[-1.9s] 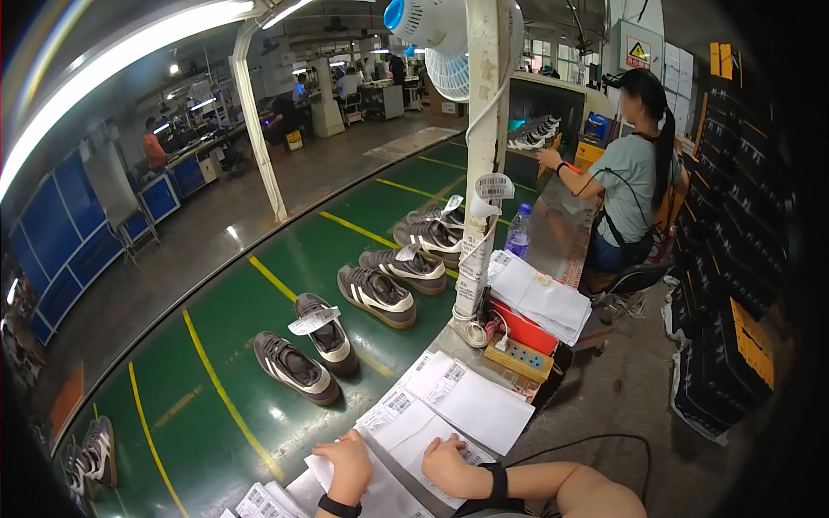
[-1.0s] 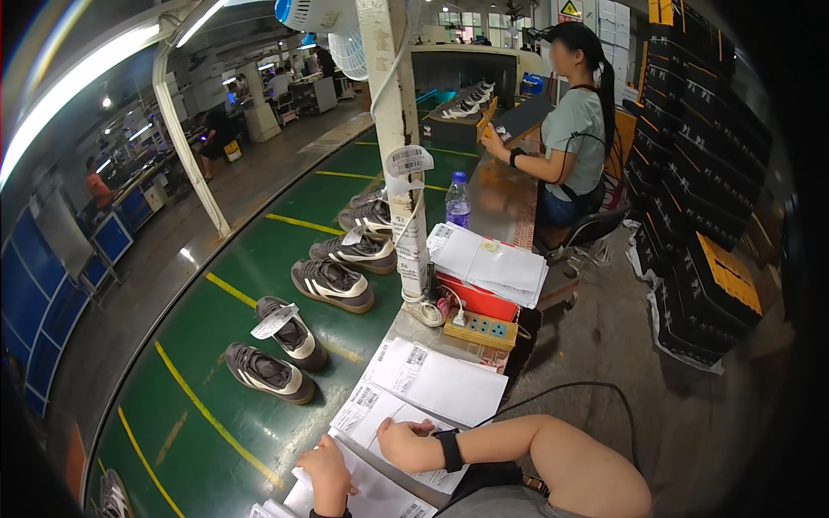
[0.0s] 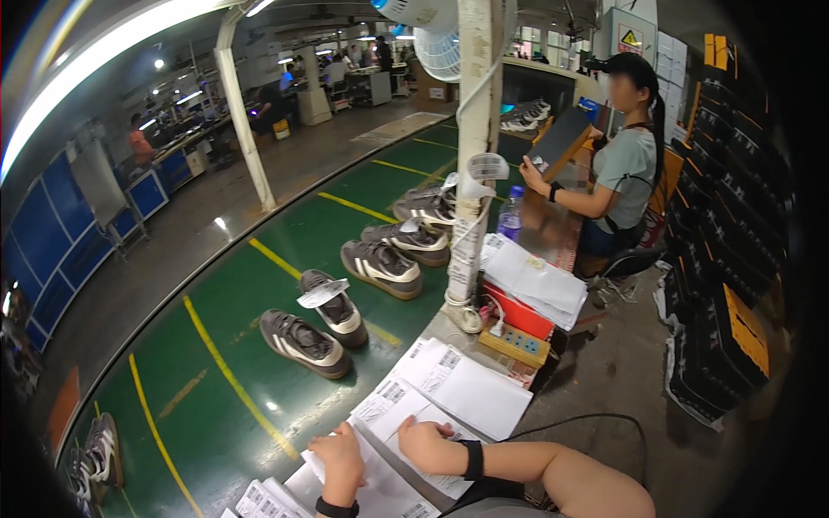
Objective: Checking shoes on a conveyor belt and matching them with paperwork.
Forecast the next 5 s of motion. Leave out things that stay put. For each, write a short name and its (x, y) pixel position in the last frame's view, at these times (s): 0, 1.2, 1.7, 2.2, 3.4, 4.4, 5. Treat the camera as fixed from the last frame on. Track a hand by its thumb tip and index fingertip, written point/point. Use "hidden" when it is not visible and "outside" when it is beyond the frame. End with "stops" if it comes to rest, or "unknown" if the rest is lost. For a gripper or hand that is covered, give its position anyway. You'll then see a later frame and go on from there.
left hand: (354, 477)/(334, 434) (359, 471)/(339, 431) (354, 465)/(338, 431) (351, 447)/(340, 432) (352, 451)/(339, 432) (361, 476)/(338, 435) (363, 426)/(351, 415)
right hand: (429, 440)/(411, 414) (429, 440)/(416, 415) (428, 439)/(416, 414) (429, 439)/(416, 412) (428, 439)/(415, 412) (429, 438)/(414, 415) (450, 445)/(425, 399)

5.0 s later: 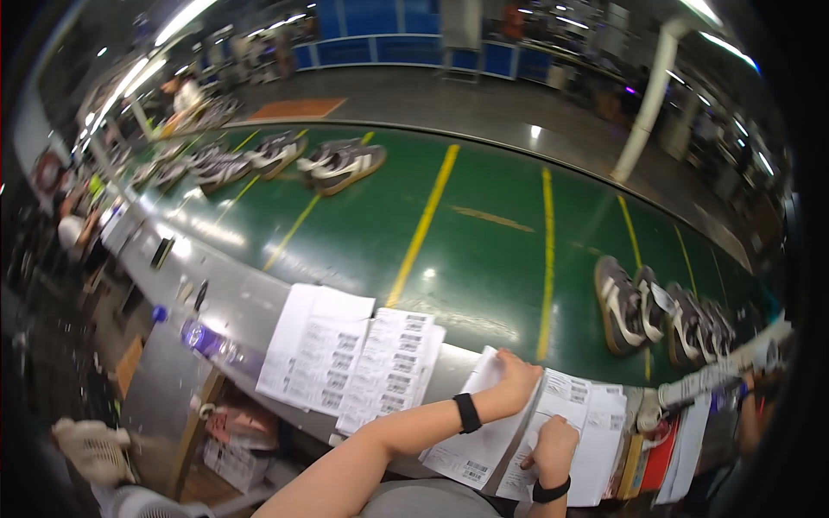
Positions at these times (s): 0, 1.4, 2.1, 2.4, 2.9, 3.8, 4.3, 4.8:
grey sneaker with white stripes: (326, 155) (326, 155) (356, 149) (345, 165) (464, 229) (454, 238) stops
grey sneaker with white stripes: (350, 168) (350, 168) (375, 163) (377, 169) (501, 245) (498, 250) (513, 247) (517, 244)
left hand: (517, 382)/(521, 366) (353, 235)/(354, 200) (342, 196)/(330, 169) (364, 192)/(347, 183) (463, 298)/(471, 267) (455, 287)/(449, 259) (502, 293)/(505, 260) (517, 300)/(513, 287)
right hand: (525, 464)/(563, 422) (535, 448)/(560, 408) (539, 456)/(565, 428) (532, 451)/(555, 420) (523, 440)/(547, 410) (525, 386)/(535, 367) (543, 301)/(542, 290) (529, 255)/(528, 240)

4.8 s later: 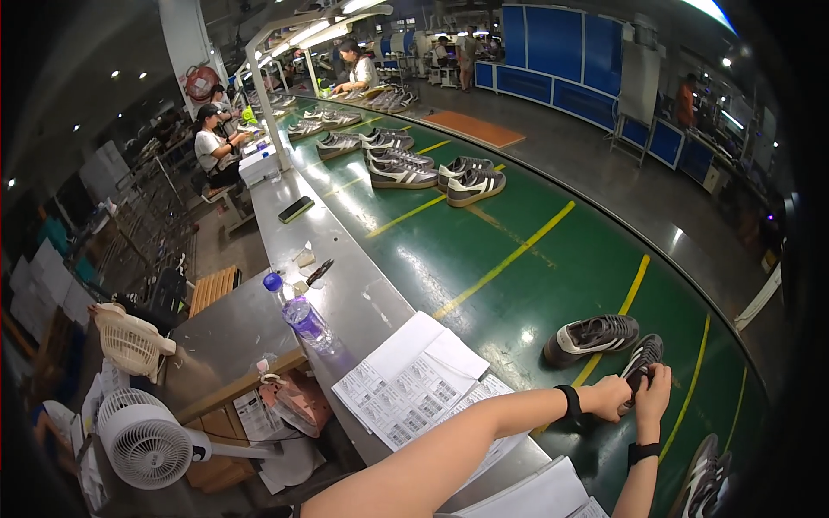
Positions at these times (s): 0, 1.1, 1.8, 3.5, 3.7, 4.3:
grey sneaker with white stripes: (592, 338) (592, 338) (592, 338) (616, 401) (626, 403) (626, 403)
grey sneaker with white stripes: (639, 365) (622, 427) (575, 492) (655, 447) stops
left hand: (611, 420)/(614, 406) (605, 476)/(607, 460) outside/(590, 498) (595, 452)/(613, 434) (589, 475)/(616, 462) outside
right hand: (643, 383)/(651, 368) (639, 432)/(652, 416) (625, 439)/(619, 442) (649, 507)/(653, 502) outside outside

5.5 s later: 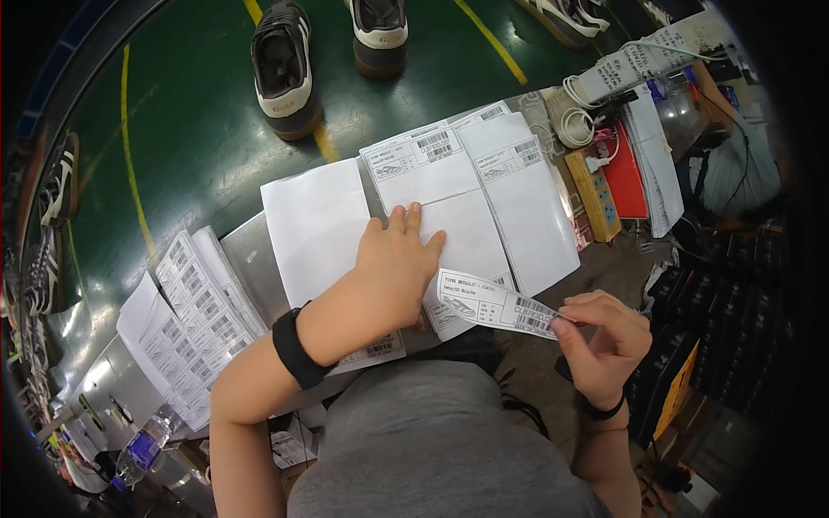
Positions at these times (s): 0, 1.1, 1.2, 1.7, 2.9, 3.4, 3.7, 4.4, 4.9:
grey sneaker with white stripes: hidden (50, 176) (50, 176) (58, 169) (149, 138) (169, 131) stops
grey sneaker with white stripes: (61, 179) (61, 179) (61, 179) (76, 158) (179, 125) (205, 91) (221, 105) (257, 201) (310, 124)
barcode label: (499, 306) outside outside outside stops
left hand: (412, 308)/(434, 229) (148, 174)/(122, 146) (127, 193)/(97, 170) (96, 188)/(76, 189) (199, 153)/(181, 119) (231, 159)/(215, 143) (252, 172)/(230, 163) (240, 292)/(206, 265) (204, 208)/(170, 145)
right hand: (553, 322)/(561, 314) outside outside unknown

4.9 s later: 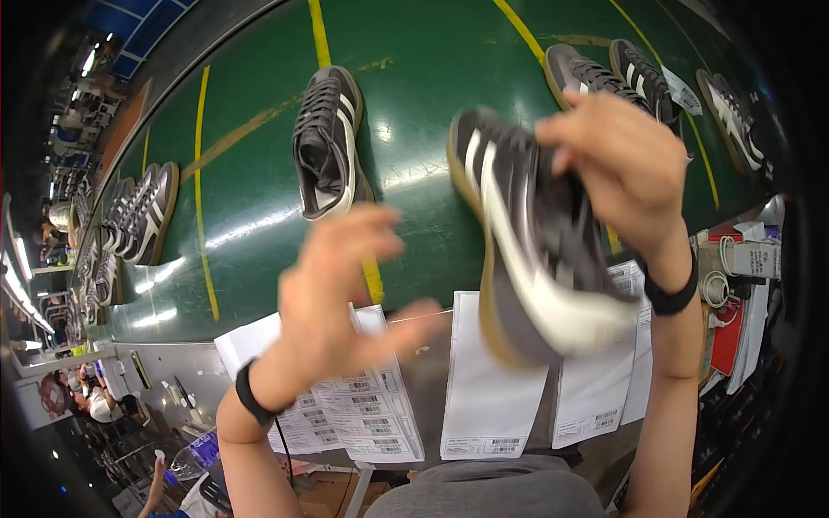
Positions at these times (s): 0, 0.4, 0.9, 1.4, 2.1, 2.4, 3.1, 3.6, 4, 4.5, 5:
grey sneaker with white stripes: (329, 142) (362, 195) (425, 337) (437, 247) (488, 218) stops
grey sneaker with white stripes: (538, 240) (621, 181) stops
barcode label: hidden hidden hidden hidden hidden (498, 456) (512, 505) (585, 412) (602, 103) (638, 97) (638, 97)
bundle of barcode label sheets: hidden hidden hidden hidden hidden (527, 399) (503, 441) (324, 335) (403, 373) (558, 448) (501, 421)
stack of mostly blank label sheets: (492, 395) (492, 395) (492, 395) (492, 395) (488, 391) (474, 383) (467, 359) (462, 344) stops
rubber band: hidden hidden hidden hidden hidden (539, 336) (514, 366) (307, 309) (388, 328) (587, 443) (678, 419)
left hand: (425, 324)/(398, 241) (395, 291)/(362, 269) (434, 463)/(384, 441) (448, 363)/(425, 324) (473, 452)/(460, 395) (456, 457)/(453, 406) (468, 505)/(476, 472) (400, 431)/(398, 429) (421, 446)/(420, 435) (516, 499)/(514, 495) (495, 454)/(496, 437)
right hand: (555, 148)/(546, 139) (425, 207)/(426, 170) (413, 242)/(426, 248) (568, 268)/(546, 236) (541, 407)/(534, 376) (525, 417)/(521, 404) (583, 480)/(580, 468) (657, 409)/(673, 414) (638, 122)/(664, 89) (614, 428)/(617, 437) (693, 439)/(701, 317)

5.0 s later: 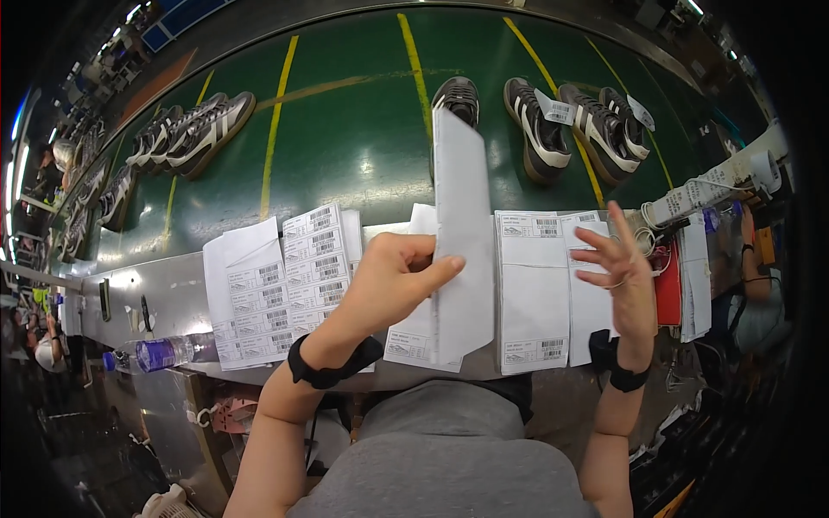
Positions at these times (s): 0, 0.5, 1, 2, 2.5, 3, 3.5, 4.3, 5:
bundle of barcode label sheets: (462, 233) (539, 200) (569, 219) (486, 236) (452, 330) hidden hidden (555, 279) (473, 282)
stack of mostly blank label sheets: (414, 324) (414, 324) (414, 324) (414, 324) (414, 324) (414, 324) (414, 324) (414, 324) (414, 281)
rubber band: (619, 278) (587, 303) (601, 315) (628, 339) (543, 372) (484, 360) (506, 360) (551, 298) hidden
blank white backing sheet: hidden (577, 186) (651, 241) hidden hidden hidden hidden hidden hidden
left hand: (460, 264)/(459, 269) (555, 296)/(537, 243) (579, 231)/(546, 188) (482, 317)/(491, 237) (425, 426)/(446, 438) (480, 414)/(513, 413) (481, 417)/(491, 421) (421, 236)/(412, 209) (379, 220)/(378, 202)
right hand: (631, 259)/(611, 207) (535, 330)/(528, 227) (674, 327)/(639, 281) (571, 281)/(604, 221) (507, 362)/(496, 316) (460, 397)/(443, 368) (464, 411)/(445, 391) (605, 256)/(594, 230) (497, 244)/(492, 242)

